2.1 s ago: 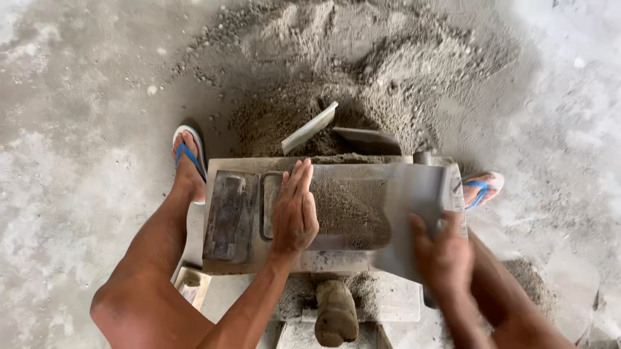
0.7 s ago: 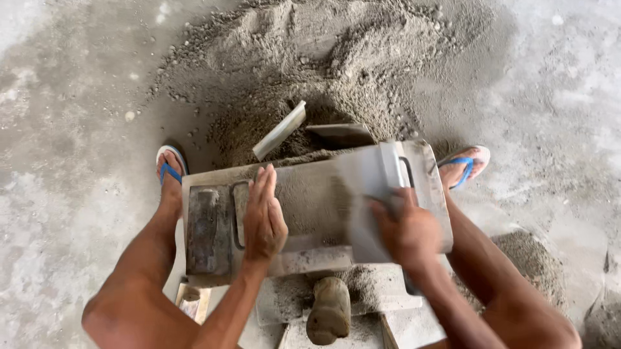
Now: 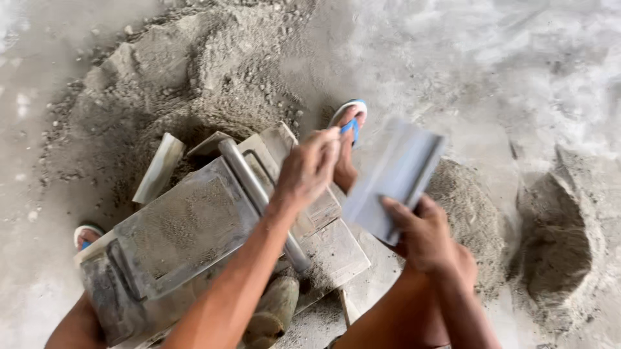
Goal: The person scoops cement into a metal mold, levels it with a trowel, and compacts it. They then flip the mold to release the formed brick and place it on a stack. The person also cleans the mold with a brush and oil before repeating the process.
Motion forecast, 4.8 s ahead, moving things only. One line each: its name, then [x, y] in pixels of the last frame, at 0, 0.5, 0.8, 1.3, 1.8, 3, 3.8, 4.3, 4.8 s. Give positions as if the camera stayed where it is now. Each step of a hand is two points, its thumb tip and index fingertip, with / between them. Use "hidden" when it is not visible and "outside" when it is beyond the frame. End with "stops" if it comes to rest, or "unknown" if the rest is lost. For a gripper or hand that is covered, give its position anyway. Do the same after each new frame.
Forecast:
flat grey scraper trowel: [393, 179] [264, 123] [282, 85] [495, 233] [482, 246] stops
steel pipe: [262, 202] [262, 202] [262, 202] [262, 202] [262, 202] [262, 202] [261, 211] [222, 229] [146, 280]
dark press lid with handle: [109, 299] [109, 299] [109, 299] [109, 299] [109, 299] [73, 300] [178, 229] [167, 234] [151, 250]
left hand: [335, 145]/[341, 135] [195, 107]/[208, 96] [219, 96]/[231, 86] [479, 178]/[474, 165] [287, 164]/[292, 146] [55, 293]/[28, 305] [193, 237]/[167, 222] [183, 238]/[162, 203] [150, 292]/[117, 241]
right hand: [384, 200]/[392, 200] [259, 142]/[270, 151] [276, 97]/[287, 103] [513, 223]/[514, 216] [295, 173]/[298, 175] [263, 203]/[283, 191] [262, 202]/[260, 206] [172, 219]/[206, 220] [80, 262]/[114, 270]

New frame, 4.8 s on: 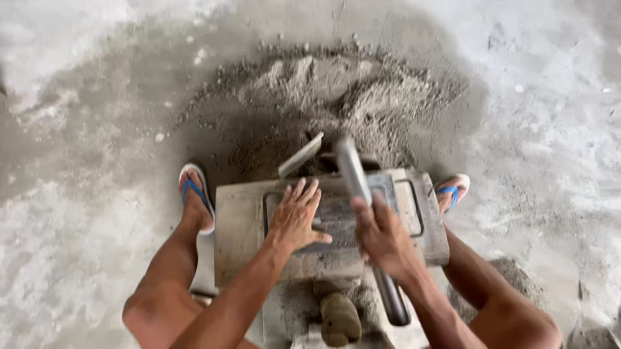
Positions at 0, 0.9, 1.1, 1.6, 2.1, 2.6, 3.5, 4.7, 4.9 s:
steel pipe: [372, 231] [369, 248] [370, 249] [376, 242] [373, 257] [426, 247] [427, 212] stops
metal brick mold with handles: [340, 211] [340, 211] [340, 211] [340, 211] [340, 211] [340, 211] [342, 218] [360, 347] outside
dark press lid with handle: [335, 211] [340, 212] [341, 212] [342, 210] [344, 212] [347, 212] [344, 216] [364, 343] [363, 343]
left hand: [333, 242]/[318, 192] [322, 219]/[322, 191] [326, 225]/[320, 191] [337, 240]/[319, 189] [338, 242]/[320, 192] [309, 195]/[296, 177] [270, 193]/[273, 209] [289, 296]/[287, 316] [283, 299]/[283, 320]
right hand: [361, 196]/[355, 212] [349, 218]/[352, 239] [359, 221]/[358, 237] [362, 214]/[366, 239] [360, 226]/[359, 247] [434, 225]/[412, 248] [399, 180]/[400, 183] [431, 290]/[402, 305] [436, 289]/[419, 294]

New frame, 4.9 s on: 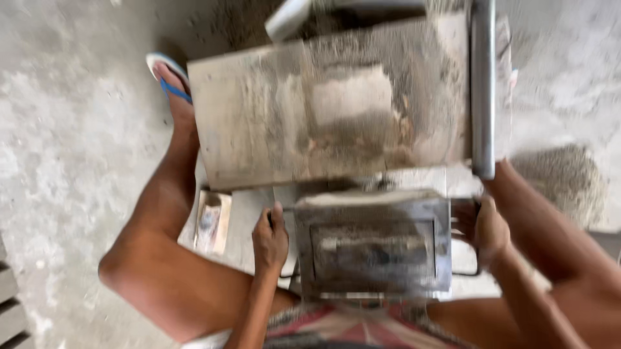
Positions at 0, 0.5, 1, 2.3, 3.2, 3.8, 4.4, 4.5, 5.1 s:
metal brick mold with handles: [374, 248] [359, 217] [358, 188] [358, 188] [358, 188] [358, 188] hidden hidden hidden
dark press lid with handle: [373, 252] [365, 267] [386, 259] [234, 120] [237, 115] stops
left hand: [277, 209]/[280, 229] [303, 187]/[300, 197] [387, 266]/[366, 233] [236, 119]/[204, 118] [290, 194]/[319, 202] unknown
right hand: [474, 198]/[450, 203] [437, 189]/[434, 200] [446, 271]/[445, 242] [237, 102]/[216, 61] [425, 205]/[422, 216] unknown

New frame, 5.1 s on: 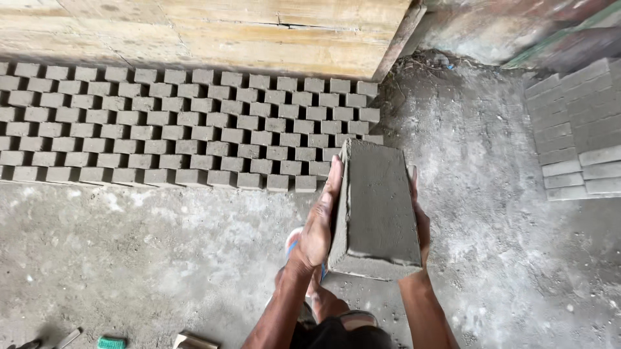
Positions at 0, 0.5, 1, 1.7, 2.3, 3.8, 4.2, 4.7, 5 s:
fresh cement brick: [376, 209] [353, 171] [337, 184] [340, 194] [340, 187] hidden hidden hidden hidden
dark rectangular base plate: hidden hidden [339, 198] [338, 206] [343, 209] outside outside outside outside
left hand: [327, 195]/[340, 163] [334, 166]/[333, 160] [325, 182]/[324, 181] [324, 194]/[325, 192] [328, 198]/[325, 200] outside outside outside outside
right hand: [401, 198]/[386, 183] [367, 173]/[364, 167] [343, 183]/[340, 185] [348, 190]/[345, 191] [347, 200]/[344, 204] outside outside outside [104, 345]/outside

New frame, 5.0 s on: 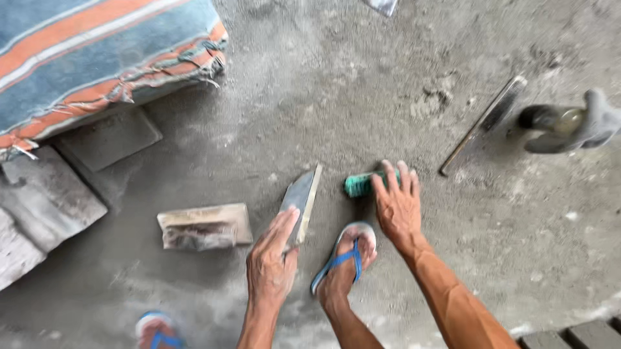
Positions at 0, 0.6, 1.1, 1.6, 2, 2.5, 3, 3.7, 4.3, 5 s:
dark rectangular base plate: [299, 206] [290, 285] [303, 309] [281, 316] outside [362, 336] outside [420, 334] outside [557, 136]
green scrub brush: [369, 183] [342, 228] [309, 255] [286, 313] [397, 190] [419, 162] stops
grey oily glove rag: [582, 126] [582, 126] [582, 126] [582, 126] [582, 126] [582, 126] [582, 126] [582, 126] [582, 126] [596, 129]
left hand: [295, 250]/[296, 211] [270, 343]/[267, 312] [253, 335]/[266, 303] outside/[219, 341] outside outside [334, 320]/[351, 264] outside/[346, 300] [608, 338]/[542, 278] [562, 145]/[509, 138]
right hand: [384, 195]/[376, 178] [369, 347]/[381, 253] [362, 245]/[382, 180] outside [443, 247]/[451, 211] [411, 283]/[402, 282] outside/[409, 308] [454, 323]/[444, 326] outside outside

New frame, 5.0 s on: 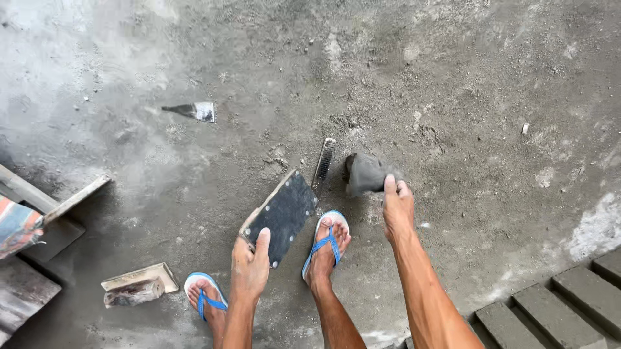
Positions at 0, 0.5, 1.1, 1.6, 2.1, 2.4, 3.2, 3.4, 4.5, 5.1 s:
dark rectangular base plate: [279, 217] [247, 331] outside outside outside outside outside outside [270, 270] [269, 277]
grey oily glove rag: [372, 174] [294, 239] [264, 236] [230, 257] [284, 310] [275, 317] [272, 265] [276, 263] [360, 183] [354, 175]
left hand: [263, 232]/[255, 222] [227, 343]/[231, 299] outside outside outside outside outside outside [254, 294]/[257, 281] [248, 310]/[251, 287]
right hand: [390, 177]/[381, 184] [289, 250]/[302, 274] [227, 252]/[242, 273] [173, 298]/[210, 298] [203, 304]/[229, 282] outside/[204, 341] [255, 320]/[248, 296] [248, 310]/[250, 283] [383, 190]/[383, 191] [360, 200]/[372, 183]

